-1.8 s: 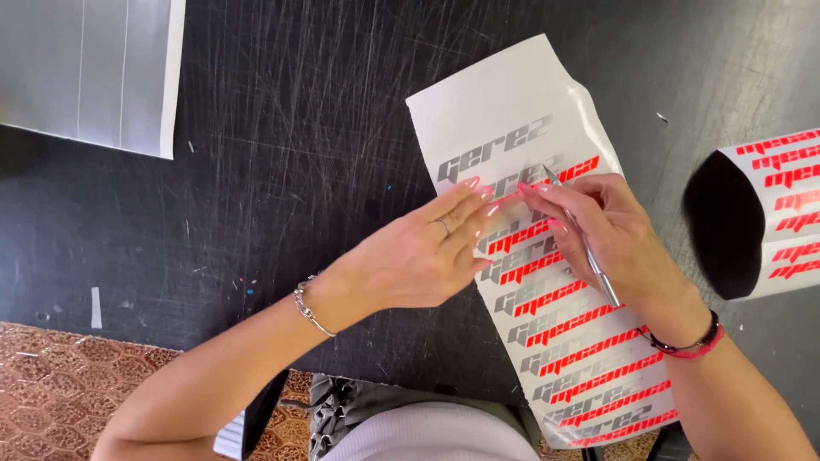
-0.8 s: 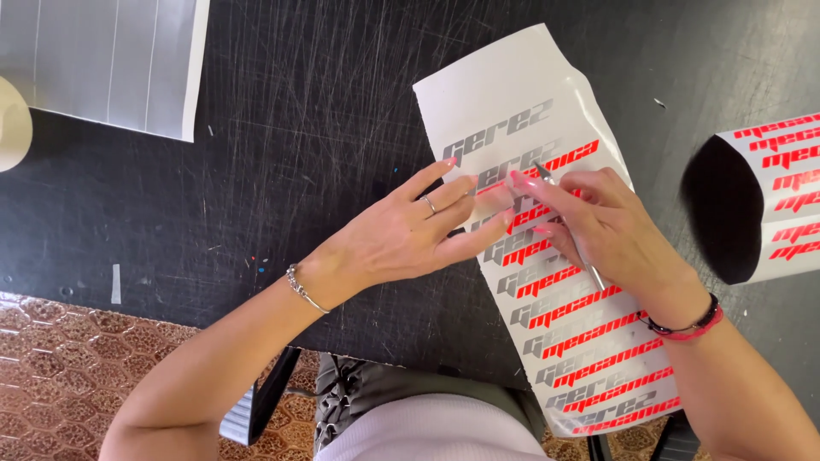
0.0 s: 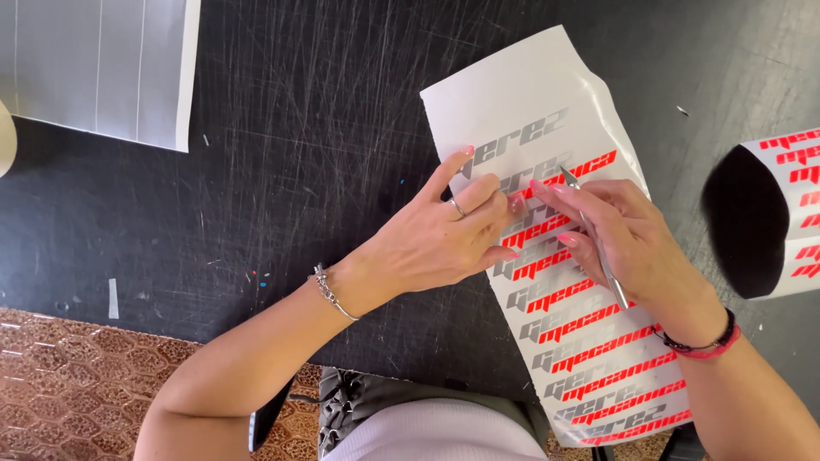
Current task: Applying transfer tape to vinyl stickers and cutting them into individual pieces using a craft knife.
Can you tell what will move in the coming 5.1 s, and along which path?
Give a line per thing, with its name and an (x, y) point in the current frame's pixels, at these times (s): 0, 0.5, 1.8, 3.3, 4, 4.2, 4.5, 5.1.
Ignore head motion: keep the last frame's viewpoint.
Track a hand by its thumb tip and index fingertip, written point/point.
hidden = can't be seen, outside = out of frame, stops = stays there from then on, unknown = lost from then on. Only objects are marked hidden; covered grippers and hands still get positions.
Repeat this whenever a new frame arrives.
silver craft knife: (594, 239) (583, 246) (577, 243) hidden (563, 267) (563, 250) (564, 255) (553, 242)
strip of transfer tape: (515, 204) (512, 204) (505, 209) (491, 217) (491, 221) (490, 208) (497, 205) (494, 212)
left hand: (520, 254)/(501, 205) (523, 251)/(498, 204) (510, 264)/(496, 209) (494, 272)/(488, 222) (507, 286)/(491, 229) (502, 273)/(487, 219) (511, 272)/(493, 219) (488, 273)/(483, 230)
right hand: (567, 225)/(563, 188) (554, 220)/(544, 195) (567, 214)/(527, 193) (819, 352)/(733, 301) (525, 242)/(515, 211) (543, 234)/(514, 198) (524, 199)/(536, 235) (544, 232)/(511, 203)

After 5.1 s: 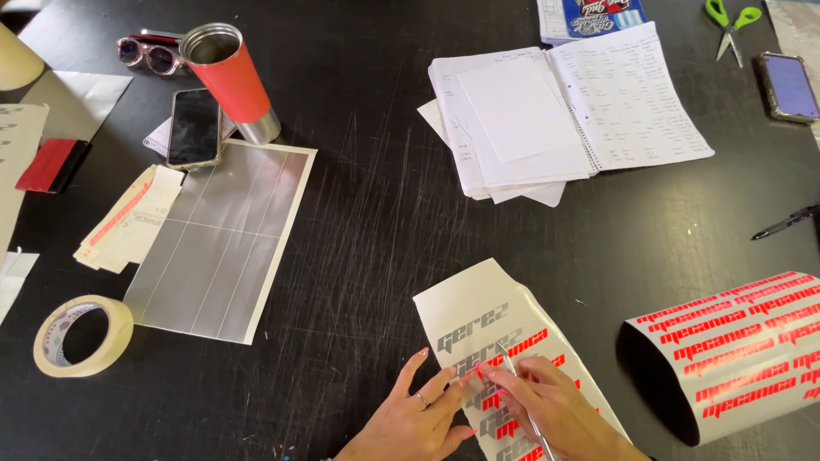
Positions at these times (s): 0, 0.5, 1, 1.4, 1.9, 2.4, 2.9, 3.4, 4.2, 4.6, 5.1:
silver craft knife: (525, 403) (533, 405) (533, 401) (558, 393) (525, 401) (524, 401) (523, 399) (527, 399) (612, 358) (613, 353) (557, 394)
white sheet of gray and red stickers: (527, 406) (527, 406) (527, 406) (527, 406) (527, 406) (527, 406) (527, 406) (527, 406) (527, 406) (529, 401) (515, 389)
strip of transfer tape: (473, 376) (471, 380) (474, 380) (463, 365) (463, 377) (453, 386) (379, 361) (328, 287) stops
left hand: (477, 429)/(467, 391) (464, 397)/(469, 390) (458, 396)/(465, 387) (449, 379)/(458, 375) (445, 400)/(450, 396) (429, 408)/(432, 406) (374, 355)/(359, 363) (344, 303)/(311, 266) (508, 392)/(499, 351) (502, 416)/(489, 330) (496, 412)/(472, 344)
right hand: (519, 397)/(486, 371) (509, 393)/(485, 368) (513, 381)/(484, 375) (529, 375)/(514, 363) (502, 395)/(489, 375) (503, 396)/(488, 373) (503, 387)/(480, 367) (510, 394)/(486, 370) (618, 338)/(579, 334) (594, 327)/(592, 324) (537, 376)/(523, 376)

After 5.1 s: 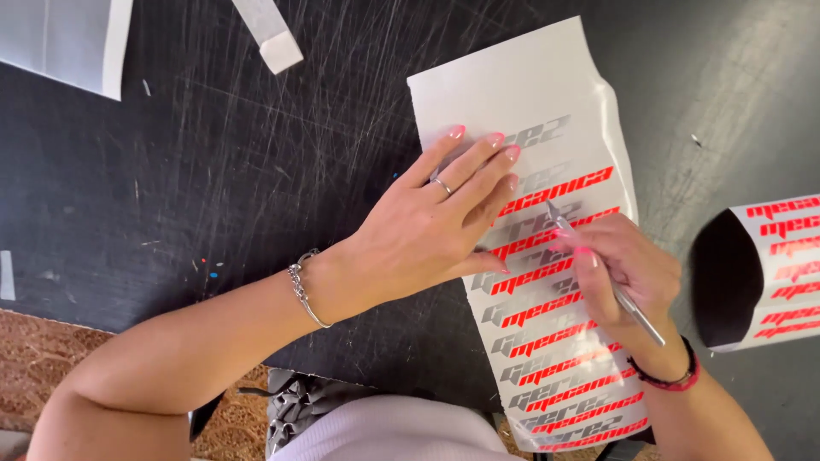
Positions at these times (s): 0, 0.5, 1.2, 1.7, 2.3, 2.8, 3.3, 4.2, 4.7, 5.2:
silver craft knife: (606, 274) (602, 265) (603, 265) (601, 264) (601, 266) (600, 264) (596, 266) (597, 267) (656, 265) (632, 259)
left hand: (506, 267)/(507, 179) (514, 266)/(508, 201) (513, 265)/(510, 203) (513, 265)/(508, 176) (514, 265)/(510, 173) (505, 252)/(526, 186) (510, 255)/(517, 174) (508, 253)/(523, 185) (522, 263)/(522, 189) (462, 161)/(515, 132)
right hand: (587, 243)/(563, 235) (571, 245)/(578, 234) (571, 242)/(581, 243) (569, 242)/(578, 244) (569, 242)/(576, 244) (569, 244)/(574, 244) (562, 245)/(566, 242) (563, 247)/(564, 242) (641, 224)/(646, 246) (606, 218)/(622, 205)

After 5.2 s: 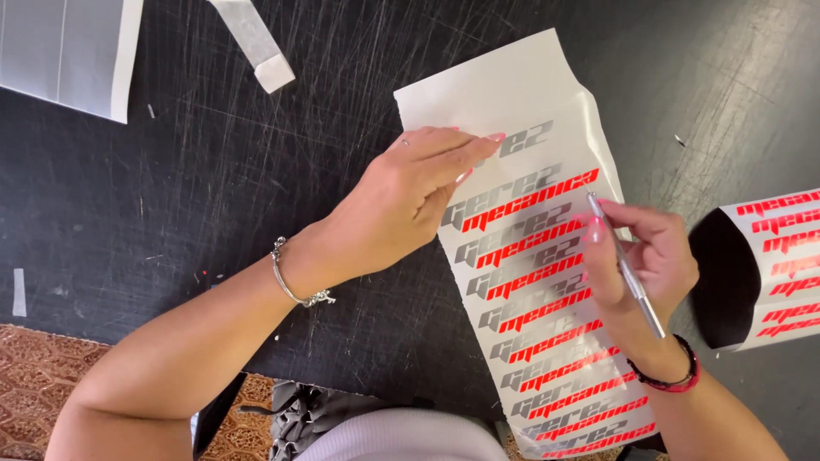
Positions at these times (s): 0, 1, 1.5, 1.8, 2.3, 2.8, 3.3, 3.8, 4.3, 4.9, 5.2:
silver craft knife: (624, 261) (549, 295) (545, 289) (554, 285) (549, 290) (551, 290) (580, 282) (559, 294) (569, 287) (568, 286) (556, 295)
left hand: (451, 171)/(498, 141) (471, 237)/(460, 232) (477, 227)/(456, 231) (472, 233)/(462, 231) (475, 222)/(458, 231) (471, 224)/(462, 232) (471, 269)/(500, 213) (480, 235)/(457, 217) (474, 252)/(470, 225) (479, 250)/(469, 225) (479, 245)/(466, 225)
right hand: (596, 221)/(611, 208) (536, 261)/(531, 265) (539, 262)/(531, 264) (541, 260)/(540, 251) (545, 260)/(531, 263) (543, 258)/(533, 263) (567, 258)/(566, 255) (542, 265)/(540, 260) (553, 262)/(555, 263) (552, 262)/(557, 265) (538, 267)/(541, 270)

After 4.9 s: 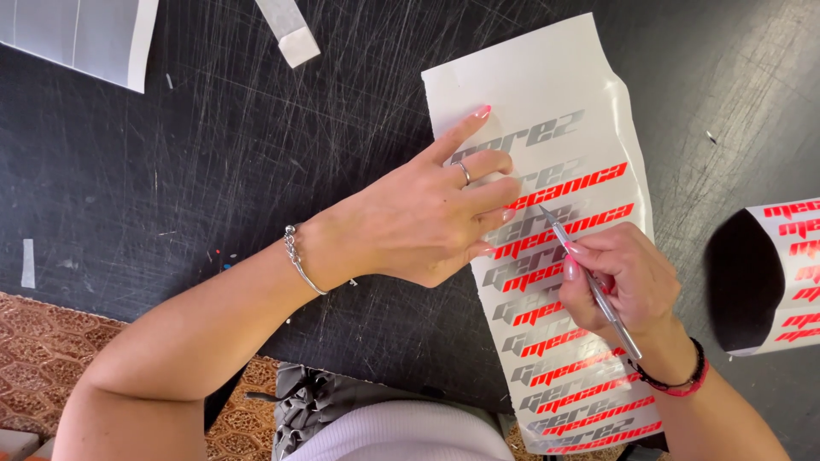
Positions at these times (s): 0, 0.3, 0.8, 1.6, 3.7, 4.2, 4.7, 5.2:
silver craft knife: (589, 280) (576, 289) (572, 285) (574, 281) hidden (771, 349) outside (658, 238)
white sheet of gray and red stickers: (547, 237) (547, 237) (547, 237) (547, 237) (547, 237) (538, 214) (553, 262) (535, 252)
curled sheet of red stickers: (785, 275) (785, 275) (785, 275) (785, 275) hidden outside outside (755, 102)
left hand: (500, 240)/(492, 214) (501, 235)/(489, 214) (499, 232)/(489, 211) (497, 233)/(491, 216) (517, 231)/(482, 192) (481, 157)/(472, 66) (501, 229)/(483, 143) (544, 254)/(554, 163)
right hand: (573, 255)/(578, 258) (558, 260)/(562, 263) stops

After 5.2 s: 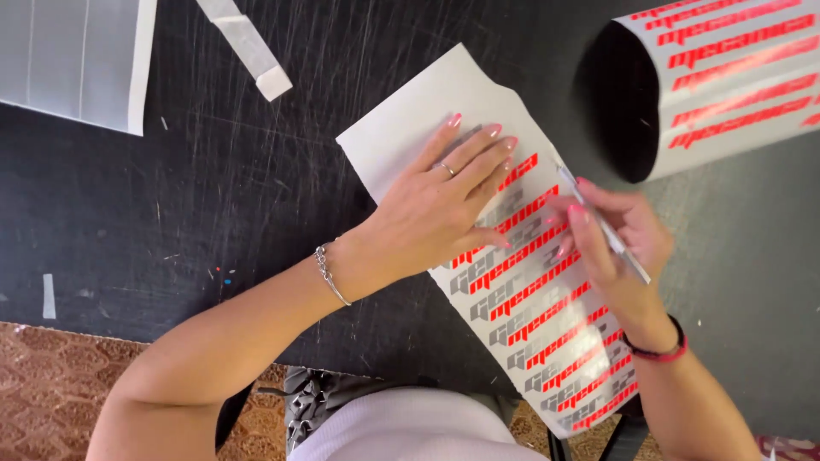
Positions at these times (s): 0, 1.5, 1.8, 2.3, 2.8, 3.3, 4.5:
silver craft knife: (602, 222) (565, 243) (562, 241) (566, 242) (567, 241) (566, 242) (590, 235)
white sheet of gray and red stickers: (500, 246) (488, 233) stops
left hand: (508, 247)/(505, 165) (488, 234)/(499, 155) (490, 231)/(498, 155) (488, 233)/(498, 155) (488, 232)/(497, 156) (495, 237)/(500, 161) (421, 119)/(454, 79)
right hand: (578, 213)/(579, 193) (553, 232)/(558, 230) (550, 231)/(552, 226) (554, 232)/(554, 226) (552, 231)/(553, 225) (552, 232)/(553, 226) (577, 222)/(581, 222)

